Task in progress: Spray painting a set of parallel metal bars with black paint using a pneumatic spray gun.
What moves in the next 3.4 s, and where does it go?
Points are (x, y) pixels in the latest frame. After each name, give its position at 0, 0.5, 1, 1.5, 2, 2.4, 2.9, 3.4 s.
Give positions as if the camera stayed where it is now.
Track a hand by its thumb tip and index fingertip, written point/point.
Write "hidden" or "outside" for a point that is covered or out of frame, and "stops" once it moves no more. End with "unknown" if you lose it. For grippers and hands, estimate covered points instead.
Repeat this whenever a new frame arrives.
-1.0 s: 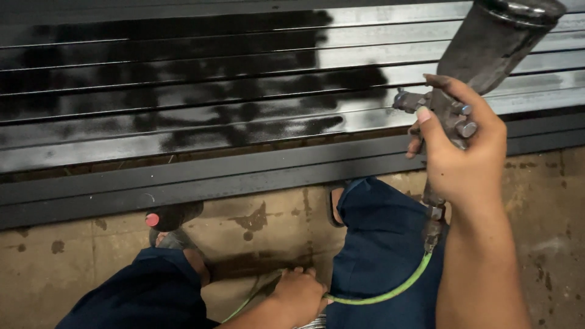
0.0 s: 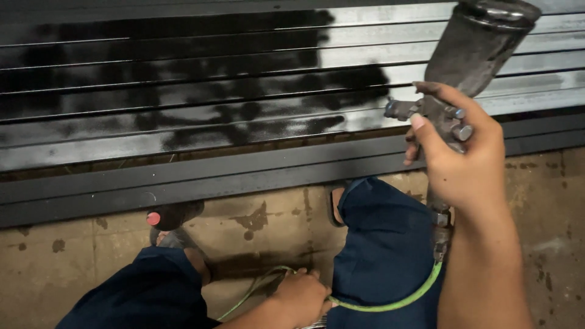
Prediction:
metal spray gun with paint cup: (441, 110) (446, 110) (433, 114) (462, 115) (462, 113) (464, 111) (411, 114) (363, 116)
green air hose: (367, 309) (369, 310) (370, 315) (374, 316) (373, 316) (372, 314) (367, 317) (355, 318)
left hand: (334, 302)/(328, 297) (336, 302)/(328, 298) (336, 306)/(330, 301) (341, 309)/(330, 304) (341, 308)/(332, 301) (337, 306)/(331, 299) (336, 309)/(328, 304) (328, 311)/(316, 305)
right hand: (416, 115)/(415, 90) (421, 115)/(420, 88) (409, 121)/(407, 95) (437, 120)/(437, 94) (435, 117)/(437, 93) (439, 115)/(439, 91) (386, 122)/(385, 99) (349, 133)/(346, 103)

